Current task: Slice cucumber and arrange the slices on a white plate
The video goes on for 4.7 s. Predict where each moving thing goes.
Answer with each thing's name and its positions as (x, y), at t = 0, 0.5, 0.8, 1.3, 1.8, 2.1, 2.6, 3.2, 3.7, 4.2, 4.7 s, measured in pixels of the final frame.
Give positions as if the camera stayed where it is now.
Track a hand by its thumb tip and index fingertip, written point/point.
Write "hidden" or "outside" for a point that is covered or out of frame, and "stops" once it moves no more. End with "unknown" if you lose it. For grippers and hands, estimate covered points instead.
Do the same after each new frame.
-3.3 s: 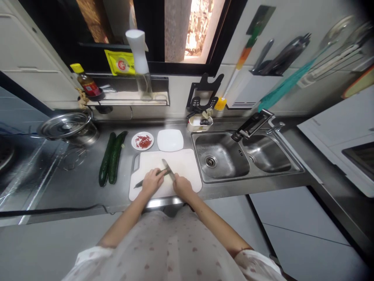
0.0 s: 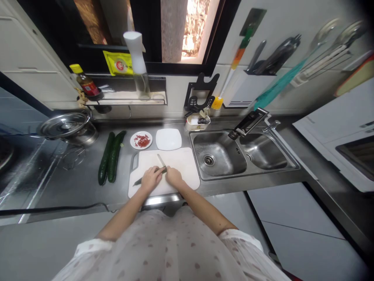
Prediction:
kitchen knife with black handle: (165, 168) (171, 177) (170, 175) (165, 166) (168, 173) (170, 175) (165, 167) (172, 179) (179, 176) stops
left hand: (160, 174)/(164, 168) (160, 174)/(164, 168) (160, 174)/(164, 168) (160, 174)/(164, 168) (161, 174)/(164, 168) (160, 174)/(164, 168) (161, 174)/(164, 168) (160, 174)/(164, 168) (161, 173)/(162, 168) (154, 170)/(155, 166) (165, 169)/(165, 167)
right hand: (169, 173)/(167, 171) (174, 182)/(173, 180) (173, 181)/(172, 178) (168, 172)/(167, 170) (173, 179)/(171, 176) (174, 181)/(172, 179) (169, 173)/(168, 171) (176, 184)/(175, 181) (183, 182)/(182, 180) (185, 175)/(181, 169) (183, 174)/(179, 169)

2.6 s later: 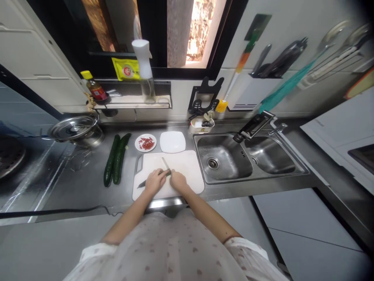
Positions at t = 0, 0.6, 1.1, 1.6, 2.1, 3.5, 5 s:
kitchen knife with black handle: (169, 170) (176, 182) (183, 180) (184, 175) (184, 177) (187, 175) (174, 170)
thin round cucumber slice: hidden hidden hidden (172, 169) (168, 172) hidden (146, 157)
left hand: (165, 176)/(168, 171) (165, 177)/(168, 171) (165, 176)/(166, 171) (158, 173)/(160, 169) (169, 172)/(170, 170) (146, 156)/(146, 155) (167, 176)/(169, 172)
right hand: (174, 176)/(172, 174) (181, 188)/(179, 185) (188, 185)/(186, 184) (189, 178)/(186, 172) (187, 177)/(183, 173) (193, 178)/(189, 172) (177, 175)/(175, 175)

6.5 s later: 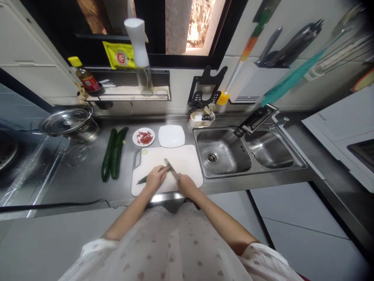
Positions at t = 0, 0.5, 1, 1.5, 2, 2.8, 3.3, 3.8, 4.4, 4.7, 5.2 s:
kitchen knife with black handle: (175, 174) (171, 169) (174, 173) (170, 168) (174, 173) (172, 171) (171, 170) (169, 167) (172, 172) (169, 166) (170, 168)
right hand: (180, 180)/(178, 179) (176, 175)/(174, 173) (179, 179)/(176, 178) (175, 174)/(173, 171) (179, 179)/(176, 177) (177, 177)/(175, 174) (176, 176)/(173, 174) (173, 172)/(171, 170) (176, 177)/(175, 176) (172, 172)/(171, 170) (174, 175)/(173, 172)

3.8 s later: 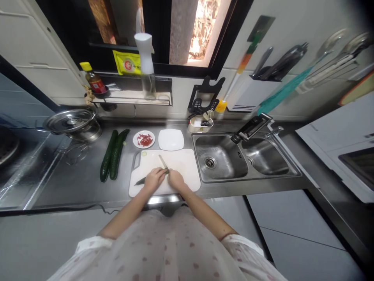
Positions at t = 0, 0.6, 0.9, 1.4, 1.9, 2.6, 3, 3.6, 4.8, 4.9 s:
kitchen knife with black handle: (167, 169) (171, 174) (167, 168) (168, 170) (173, 179) (177, 185) (181, 175) stops
left hand: (164, 174)/(167, 170) (164, 174)/(167, 170) (164, 174)/(167, 170) (164, 174)/(167, 170) (164, 174)/(167, 170) (164, 174)/(167, 170) (164, 174)/(164, 168) (166, 168)/(167, 164) (145, 153)/(145, 153) (144, 153)/(145, 153)
right hand: (171, 174)/(169, 172) (174, 180)/(172, 178) (170, 174)/(170, 172) (172, 177)/(171, 174) (177, 185)/(175, 183) (182, 192)/(180, 190) (187, 181)/(183, 177) (182, 177)/(175, 169) (189, 178)/(182, 170) (189, 178)/(182, 170)

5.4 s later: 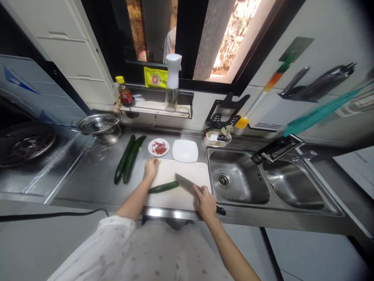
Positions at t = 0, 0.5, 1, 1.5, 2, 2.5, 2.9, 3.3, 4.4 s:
kitchen knife with black handle: (193, 189) (193, 183) (184, 182) (182, 184) (181, 183) (181, 183) (181, 185) (184, 193) (182, 188)
left hand: (157, 161)/(157, 160) (168, 178)/(169, 177) (174, 184)/(176, 182) stops
right hand: (200, 196)/(194, 185) (196, 188)/(192, 187) (187, 187)/(184, 189) (184, 188)/(183, 190) (184, 188)/(183, 190) (183, 189)/(182, 190) (184, 191)/(182, 191) (187, 198)/(185, 198) (185, 194)/(183, 194)

